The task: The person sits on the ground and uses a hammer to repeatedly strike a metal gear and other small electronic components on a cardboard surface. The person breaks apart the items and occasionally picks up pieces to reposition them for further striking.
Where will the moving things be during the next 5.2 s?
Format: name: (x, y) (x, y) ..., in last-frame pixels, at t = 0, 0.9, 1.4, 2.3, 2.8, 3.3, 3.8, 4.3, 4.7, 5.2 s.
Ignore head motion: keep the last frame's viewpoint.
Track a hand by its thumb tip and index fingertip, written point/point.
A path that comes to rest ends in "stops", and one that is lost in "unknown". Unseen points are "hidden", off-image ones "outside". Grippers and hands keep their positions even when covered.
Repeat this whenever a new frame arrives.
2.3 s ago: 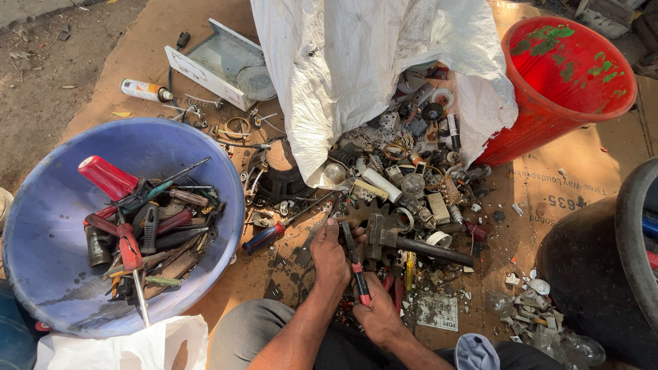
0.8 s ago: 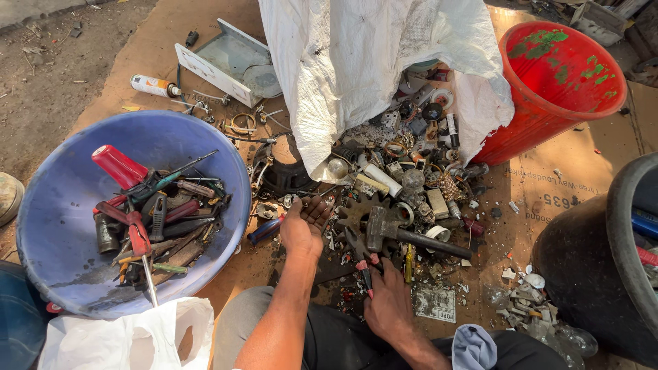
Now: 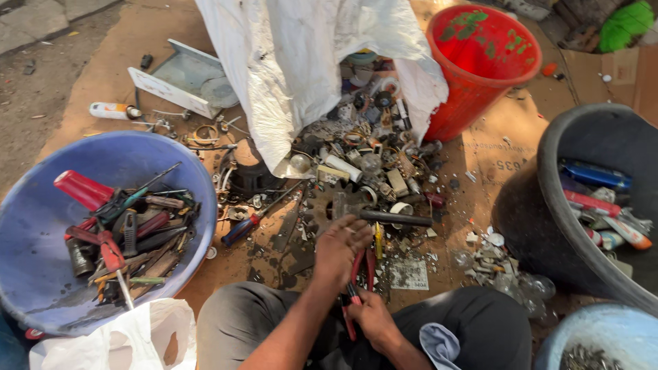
red-handled cutting pliers: (350, 301) (339, 285) (336, 286) (326, 289) stops
steel hammer: (382, 217) (382, 217) (382, 217) (382, 217) (354, 224) (337, 228) (339, 226) (342, 222) stops
small clear light bulb: (257, 200) (257, 200) (264, 202) (303, 205) (303, 228) stops
left hand: (348, 226)/(354, 216) (311, 216)/(305, 213) (270, 195)/(258, 191) (311, 208)/(289, 197) (305, 238)/(299, 222) (297, 235)/(298, 215) (295, 231)/(301, 211) (299, 230)/(298, 209) stops
right hand: (349, 310)/(345, 303) (342, 310)/(339, 305) (341, 316)/(339, 310) (355, 260)/(359, 240) (353, 237)/(363, 243) (336, 245)/(345, 244) (338, 243)/(346, 242) (339, 238)/(345, 229) (339, 237)/(343, 232) (337, 239)/(345, 224)

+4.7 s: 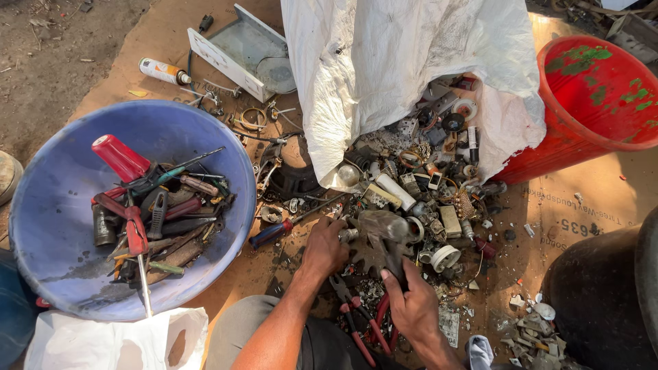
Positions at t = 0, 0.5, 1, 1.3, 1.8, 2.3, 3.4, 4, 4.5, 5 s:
steel hammer: (392, 254) (398, 256) (390, 255) (395, 270) (398, 285) (398, 285) (397, 277) (400, 272) (384, 267) (388, 259)
small clear light bulb: (343, 235) (343, 238) (341, 237) (328, 238) (379, 296) (549, 312) hidden hidden hidden hidden
left hand: (339, 247)/(344, 223) (340, 251)/(342, 226) (338, 243)/(344, 226) (334, 249)/(330, 227) (383, 302)/(383, 252) (357, 244)/(345, 219) (356, 246)/(354, 232) stops
right hand: (389, 272)/(392, 265) (389, 276)/(397, 258) (383, 271)/(385, 267) (385, 276)/(389, 269) (368, 316)/(381, 272) (544, 323)/(559, 296) (376, 290)/(393, 280) (391, 283)/(404, 256) (383, 285)/(392, 257) (385, 280)/(392, 259)

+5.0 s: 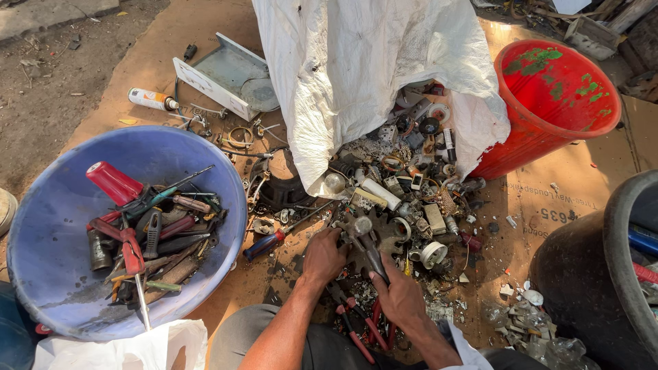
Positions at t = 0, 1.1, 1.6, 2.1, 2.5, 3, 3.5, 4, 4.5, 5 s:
steel hammer: (374, 255) (378, 260) (384, 273) (367, 278) (367, 278) (367, 278) (370, 275) (393, 270) (374, 266) (373, 263)
round glass light bulb: (334, 183) (334, 183) (334, 183) (334, 183) (334, 183) (334, 183) (341, 173) (334, 243) stops
left hand: (347, 246)/(341, 232) (343, 242)/(344, 233) (336, 230)/(336, 222) (350, 240)/(349, 219) (333, 225)/(332, 217) (338, 221)/(333, 221) (354, 184)/(347, 176) (342, 254)/(334, 240) (330, 257)/(328, 231) (333, 258)/(328, 230)
right hand: (374, 276)/(380, 256) (378, 286)/(386, 260) (377, 293)/(386, 285) (383, 236)/(383, 227) (382, 240)/(380, 227) (454, 265)/(452, 261) (352, 303)/(375, 292) (380, 292)/(383, 289) (367, 281)/(373, 290) (369, 277)/(374, 286)

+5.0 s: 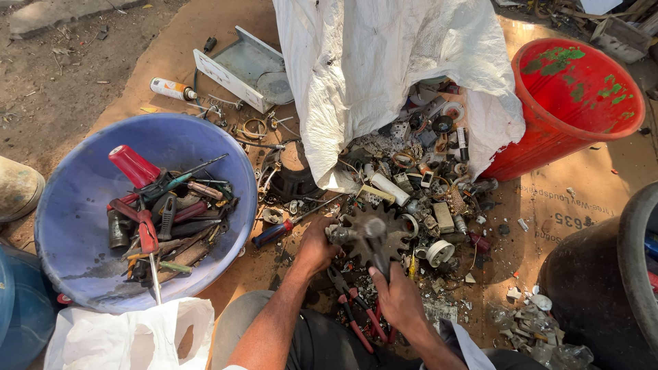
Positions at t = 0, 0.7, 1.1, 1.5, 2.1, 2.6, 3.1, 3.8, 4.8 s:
steel hammer: (379, 256) (392, 255) (376, 256) (386, 258) (386, 271) (386, 271) (386, 271) (389, 268) (394, 274)
round glass light bulb: (338, 234) (338, 232) (334, 235) (336, 237) (358, 253) (522, 292) hidden hidden hidden
left hand: (340, 249)/(336, 222) (339, 245)/(333, 219) (343, 237)/(333, 233) (339, 237)/(332, 230) (352, 258)/(359, 233) (341, 233)/(334, 223) (346, 234)/(347, 221) (348, 242)/(348, 229) (333, 214)/(340, 220)
right hand: (375, 269)/(379, 278) (385, 267)/(387, 277) (377, 270)/(379, 284) (382, 265)/(380, 277) (363, 287)/(384, 250) (506, 304)/(535, 286) (569, 334)/(609, 331) (378, 282)/(381, 278) (384, 288)/(387, 279)

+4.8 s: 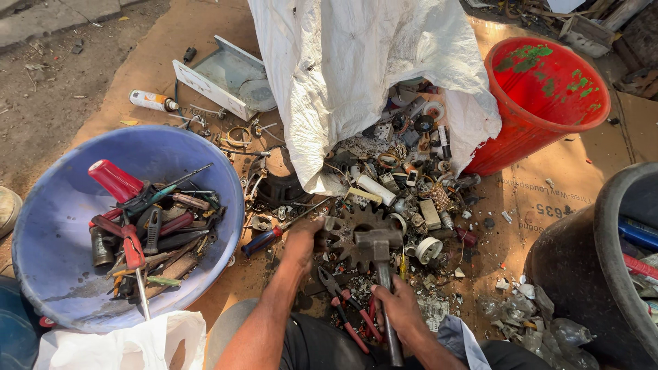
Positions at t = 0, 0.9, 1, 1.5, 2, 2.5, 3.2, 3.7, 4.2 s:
steel hammer: (383, 274) (397, 283) (397, 283) (396, 274) (387, 277) (390, 277) (404, 258) (378, 264) (383, 263)
white plastic tube handle: (375, 189) (375, 189) (375, 189) (381, 193) (357, 181) (326, 245) (333, 244) stops
left hand: (321, 219)/(328, 224) (355, 233)/(335, 207) (327, 205)/(306, 195) (381, 181)/(380, 174) (356, 176)/(349, 162) (322, 251)/(315, 243) (325, 248)/(316, 261) stops
right hand: (375, 289)/(377, 280) (472, 241)/(457, 240) (451, 242)/(437, 241) (386, 284)/(402, 278) (382, 293)/(402, 282) (384, 286)/(385, 285) (396, 266)/(399, 254) (373, 274)/(379, 285) (379, 269)/(382, 279)

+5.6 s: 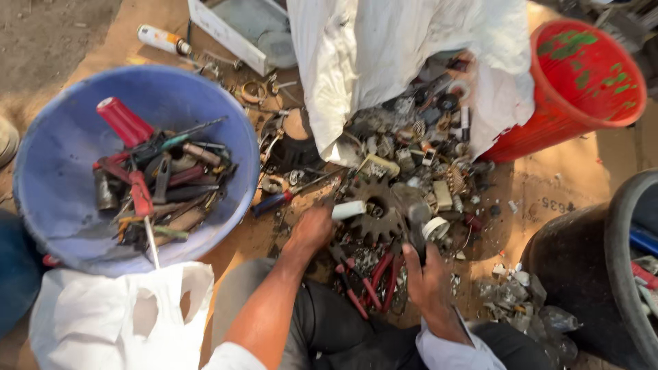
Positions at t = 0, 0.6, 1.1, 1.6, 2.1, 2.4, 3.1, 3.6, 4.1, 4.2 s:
steel hammer: (417, 241) (416, 238) (402, 265) (400, 265) (397, 265) (395, 263) (408, 263) (397, 273) (398, 268) (403, 265)
white plastic tube handle: (347, 211) (346, 223) (332, 206) (285, 101) (254, 83) (312, 114) (595, 252) hidden hidden hidden
long steel bolt: hidden (373, 217) (367, 212) (367, 212) (367, 212) (367, 212) (374, 212) (349, 179) (217, 32) outside
left hand: (331, 225)/(329, 212) (343, 223)/(329, 232) (330, 227)/(328, 203) (287, 115)/(274, 104) (242, 75)/(239, 74) (296, 116)/(309, 134) (370, 217)/(360, 208) (336, 181)/(337, 184) (367, 154)/(370, 140) (379, 153)/(376, 135)
right hand: (407, 252)/(413, 258) (409, 250)/(416, 240) (387, 268)/(389, 273) (380, 272)/(384, 275) (378, 270)/(381, 273) (385, 263)/(402, 260) (580, 273)/(559, 250) (397, 247)/(394, 240) (379, 251)/(378, 251) (375, 254)/(376, 253)

